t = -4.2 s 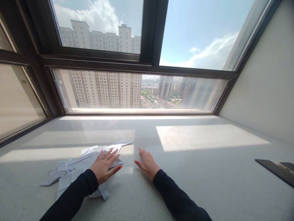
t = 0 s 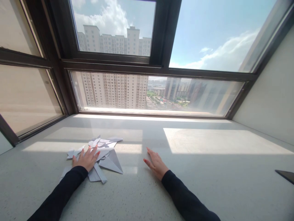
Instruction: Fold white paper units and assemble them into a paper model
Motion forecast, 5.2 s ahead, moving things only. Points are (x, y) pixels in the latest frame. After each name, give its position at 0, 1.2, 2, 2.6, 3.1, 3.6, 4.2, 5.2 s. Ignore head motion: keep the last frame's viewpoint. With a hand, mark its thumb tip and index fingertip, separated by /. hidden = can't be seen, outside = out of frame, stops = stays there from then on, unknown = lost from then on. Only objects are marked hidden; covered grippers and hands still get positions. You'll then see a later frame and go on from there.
pile of folded white paper pieces: (96, 158) (103, 162) (105, 166) (109, 166) (108, 165) (102, 168) (112, 173) (129, 165)
left hand: (100, 154)/(99, 146) (105, 155)/(99, 146) (111, 147)/(115, 143) (117, 140)/(116, 137) (120, 144)/(124, 138) (101, 146)/(99, 140) (111, 167)/(105, 154) (131, 163)/(126, 148)
right hand: (145, 160)/(146, 150) (147, 160)/(147, 151) (147, 161)/(147, 151) (147, 160)/(147, 151) (147, 161)/(147, 151) (146, 160)/(147, 150) (146, 159)/(146, 150) (142, 147)/(140, 142)

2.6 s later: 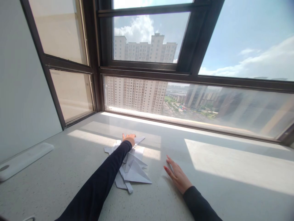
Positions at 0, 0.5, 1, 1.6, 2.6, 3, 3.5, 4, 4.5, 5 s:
pile of folded white paper pieces: (128, 163) (128, 162) (124, 164) (132, 170) (148, 168) (149, 177) (151, 174) (150, 168) (149, 168) (148, 169)
left hand: (136, 141)/(135, 138) (139, 145)/(142, 140) (123, 143)/(121, 138) (130, 165)/(125, 152) (149, 167)/(145, 151) (142, 159)/(139, 149) (149, 168)/(147, 152) (151, 181)/(149, 154) (151, 181)/(144, 155) (142, 160)/(139, 150)
right hand: (165, 169)/(165, 159) (165, 169)/(165, 159) (164, 168)/(165, 158) (164, 167)/(165, 158) (160, 153)/(158, 148) (162, 174)/(161, 160) (159, 152)/(158, 144) (163, 156)/(161, 149) (163, 154)/(160, 148) (165, 169)/(163, 157)

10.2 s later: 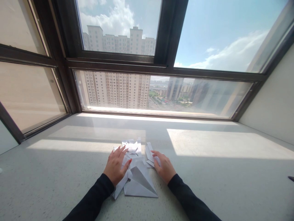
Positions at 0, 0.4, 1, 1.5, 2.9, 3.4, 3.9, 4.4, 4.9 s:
pile of folded white paper pieces: (135, 168) (134, 163) (134, 163) (131, 161) (93, 165) stops
left hand: (131, 164)/(130, 151) (135, 172)/(134, 154) (131, 164)/(131, 154) (149, 162)/(146, 149) (142, 180)/(141, 163) unknown
right hand: (155, 162)/(151, 153) (157, 161)/(152, 153) (161, 159)/(152, 154) (158, 166)/(154, 146) (152, 165)/(146, 157) stops

